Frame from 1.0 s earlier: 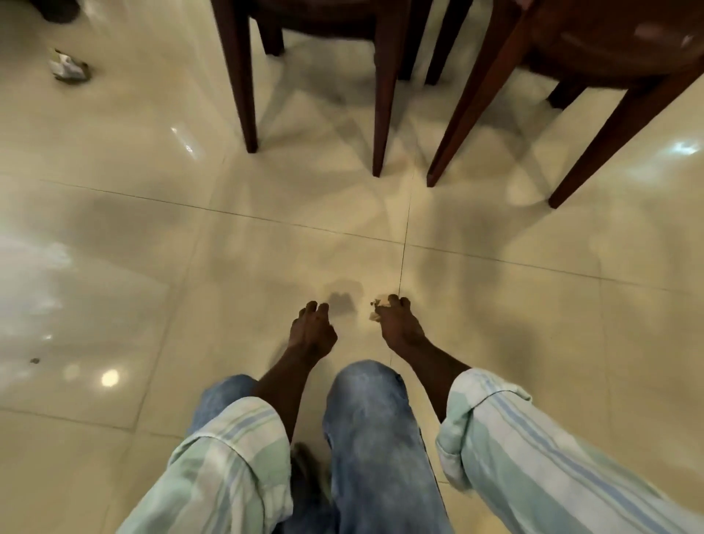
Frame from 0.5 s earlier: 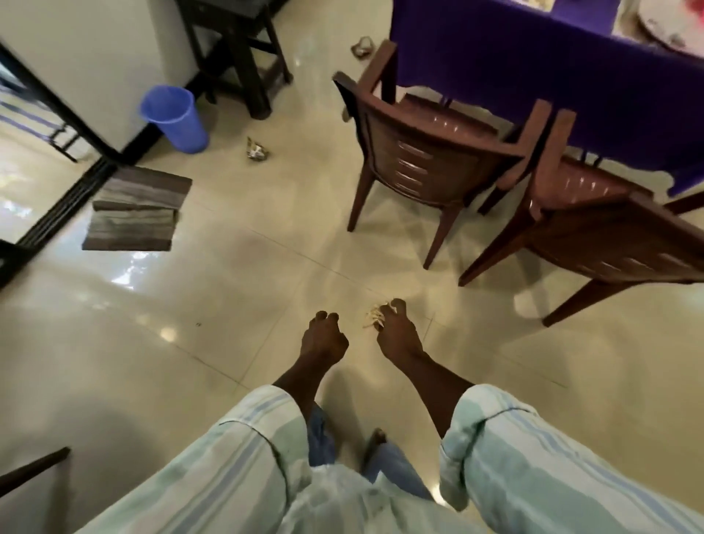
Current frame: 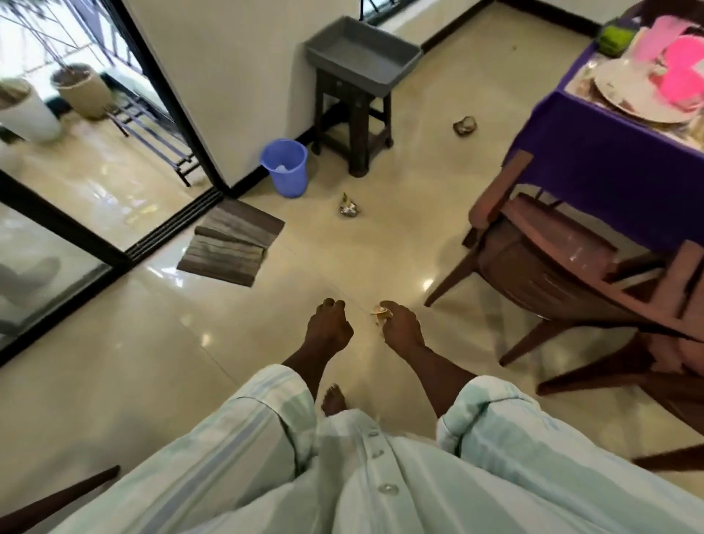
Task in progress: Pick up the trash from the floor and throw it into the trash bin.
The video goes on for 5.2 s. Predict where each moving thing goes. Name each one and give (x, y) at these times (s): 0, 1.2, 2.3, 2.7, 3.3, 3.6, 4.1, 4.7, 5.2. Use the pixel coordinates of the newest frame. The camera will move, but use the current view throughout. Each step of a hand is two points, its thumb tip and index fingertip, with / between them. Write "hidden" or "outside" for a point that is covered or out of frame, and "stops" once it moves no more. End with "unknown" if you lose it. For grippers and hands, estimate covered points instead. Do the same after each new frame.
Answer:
crumpled brown paper: (382, 314) (308, 172) (294, 168) (294, 168) (294, 168) (294, 168) hidden hidden hidden
crumpled yellow-brown printed wrapper: (348, 206) (348, 206) (348, 206) (348, 206) (337, 194) (302, 158) (289, 162) stops
left hand: (342, 324)/(339, 309) (248, 104)/(250, 103) (309, 142)/(312, 140) (326, 189)/(329, 185) (318, 175)/(322, 173) (278, 136)/(282, 135) (252, 97)/(257, 96) (325, 84)/(331, 83) (435, 42)/(437, 41)
right hand: (384, 321)/(378, 310) (276, 95)/(280, 98) (332, 151)/(338, 150) (340, 201)/(348, 191) (330, 189)/(332, 183) (286, 137)/(305, 131) (285, 113)/(297, 106) (342, 97)/(345, 99) (456, 59)/(456, 62)

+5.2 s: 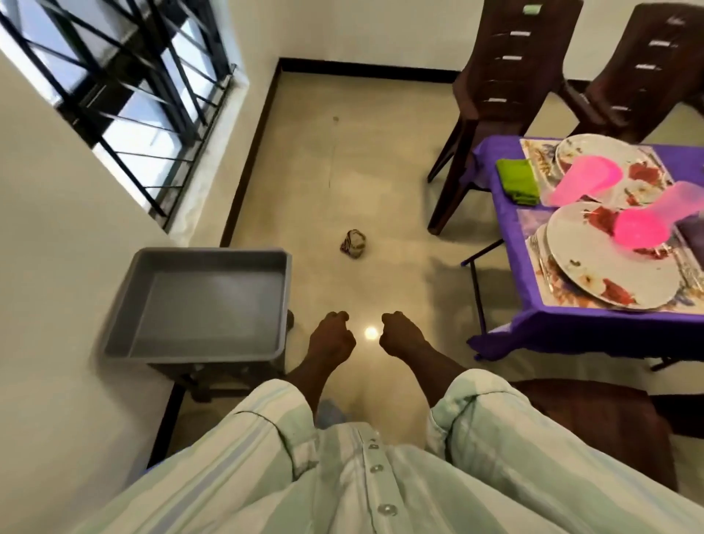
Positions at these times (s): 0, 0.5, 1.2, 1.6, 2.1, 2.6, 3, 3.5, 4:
crumpled tan and purple wrapper: (353, 243) (353, 243) (353, 243) (350, 242) (354, 213) (367, 240) (368, 307) (258, 456) outside
left hand: (349, 332)/(345, 315) (349, 232)/(345, 227) (337, 225)/(332, 221) (331, 237)/(326, 235) (337, 215)/(332, 214) (358, 236)/(349, 234) (348, 332)/(339, 323) (228, 508)/(225, 492) outside
right hand: (390, 334)/(387, 329) (388, 227)/(387, 222) (367, 228)/(366, 214) (351, 249)/(346, 238) (360, 218)/(353, 208) (370, 250)/(378, 236) (372, 325)/(382, 305) (252, 459)/(264, 471) outside

